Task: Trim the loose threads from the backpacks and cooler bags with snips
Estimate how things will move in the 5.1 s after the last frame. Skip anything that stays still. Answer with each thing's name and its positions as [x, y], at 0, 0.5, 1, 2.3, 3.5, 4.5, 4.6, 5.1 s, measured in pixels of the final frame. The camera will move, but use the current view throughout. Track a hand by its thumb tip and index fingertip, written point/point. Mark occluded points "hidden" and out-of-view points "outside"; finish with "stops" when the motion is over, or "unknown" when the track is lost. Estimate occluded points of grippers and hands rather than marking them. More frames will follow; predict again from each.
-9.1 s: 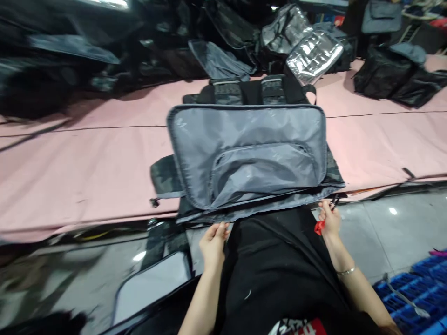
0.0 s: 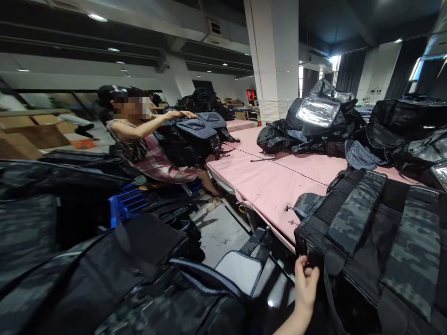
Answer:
black and camouflage backpack: hidden [382, 247] [386, 246] [400, 246] [414, 265] [405, 255] [399, 254] [400, 252]

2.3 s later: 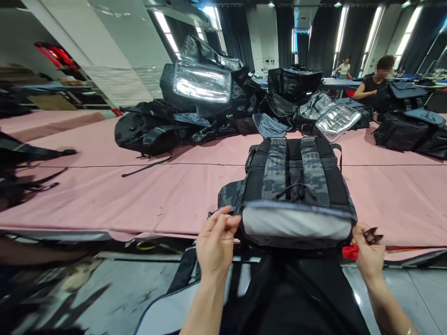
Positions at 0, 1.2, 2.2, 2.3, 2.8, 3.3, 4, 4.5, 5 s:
black and camouflage backpack: [297, 191] [307, 198] [298, 196] stops
red-handled thread snips: [365, 242] [304, 267] [335, 264] [330, 262] [312, 251] [311, 248] [312, 254] [306, 251] [321, 253]
left hand: [228, 216]/[231, 210] [272, 262]/[269, 260] [236, 246]/[231, 243] [251, 257]/[252, 255] [288, 262]/[292, 260] [284, 264]/[285, 259] [286, 261]/[284, 250] [287, 265]/[286, 254] [286, 266]/[283, 257]
right hand: [354, 226]/[350, 229] [296, 263]/[297, 257] [327, 266]/[326, 255] [323, 266]/[323, 253] [308, 253]/[299, 247] [308, 246]/[300, 242] [307, 253]/[300, 247] [307, 250]/[301, 248] [317, 250]/[311, 247]

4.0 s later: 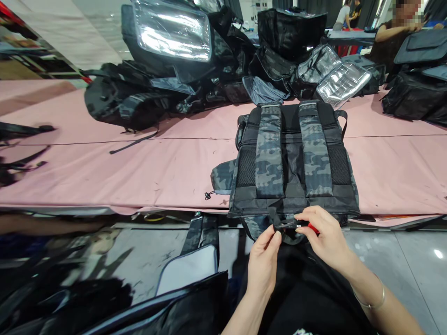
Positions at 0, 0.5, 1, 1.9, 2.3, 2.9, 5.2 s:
black and camouflage backpack: [293, 169] [293, 168] [293, 169] [295, 169] [295, 166] [294, 166] [222, 174]
red-handled thread snips: [307, 226] [301, 223] [318, 225] [329, 235] [337, 235] [334, 237] [325, 195]
left hand: [281, 233]/[280, 222] [282, 236]/[282, 225] [281, 236]/[278, 228] [308, 242]/[308, 228] [301, 234]/[304, 226] [300, 233]/[304, 228] unknown
right hand: [303, 225]/[296, 220] [303, 223]/[296, 221] [314, 222]/[307, 219] [317, 222]/[319, 227] [332, 235]/[329, 225] [327, 236]/[326, 231] [312, 174]/[309, 166]

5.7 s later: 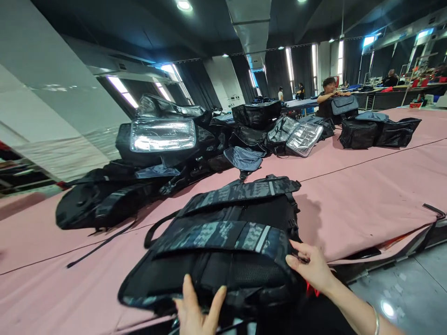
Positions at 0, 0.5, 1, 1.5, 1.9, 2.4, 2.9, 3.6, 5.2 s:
black and camouflage backpack: [223, 247] [257, 230] [258, 232] [254, 234] [254, 233] [253, 234] [252, 237] [256, 239] [267, 231]
red-handled thread snips: [307, 274] [324, 261] [314, 269] [301, 291] [299, 293] [296, 293] [293, 301] [304, 306] [320, 285]
right hand: [285, 262]/[281, 244] [310, 246]/[309, 242] [304, 246]/[297, 253] [287, 270]/[287, 273] [281, 278]/[288, 283] [284, 272]/[293, 281] [279, 284]/[287, 287] [286, 294]/[286, 300] [313, 279]/[302, 263]

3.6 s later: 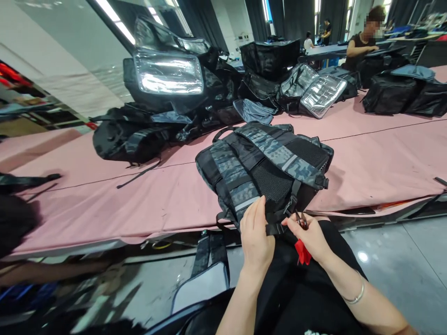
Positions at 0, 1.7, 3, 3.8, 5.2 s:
black and camouflage backpack: [264, 177] [274, 176] [269, 174] [272, 170] [270, 168]
red-handled thread snips: [302, 231] [316, 222] [309, 252] [305, 248] [307, 247]
left hand: [261, 222]/[265, 197] [141, 312]/[145, 297] [289, 258]/[294, 254] [285, 252]/[287, 247] [285, 248]/[286, 246]
right hand: [288, 221]/[287, 225] [310, 217]/[303, 204] [305, 258]/[303, 251] [301, 252]/[298, 245] [302, 251]/[302, 243]

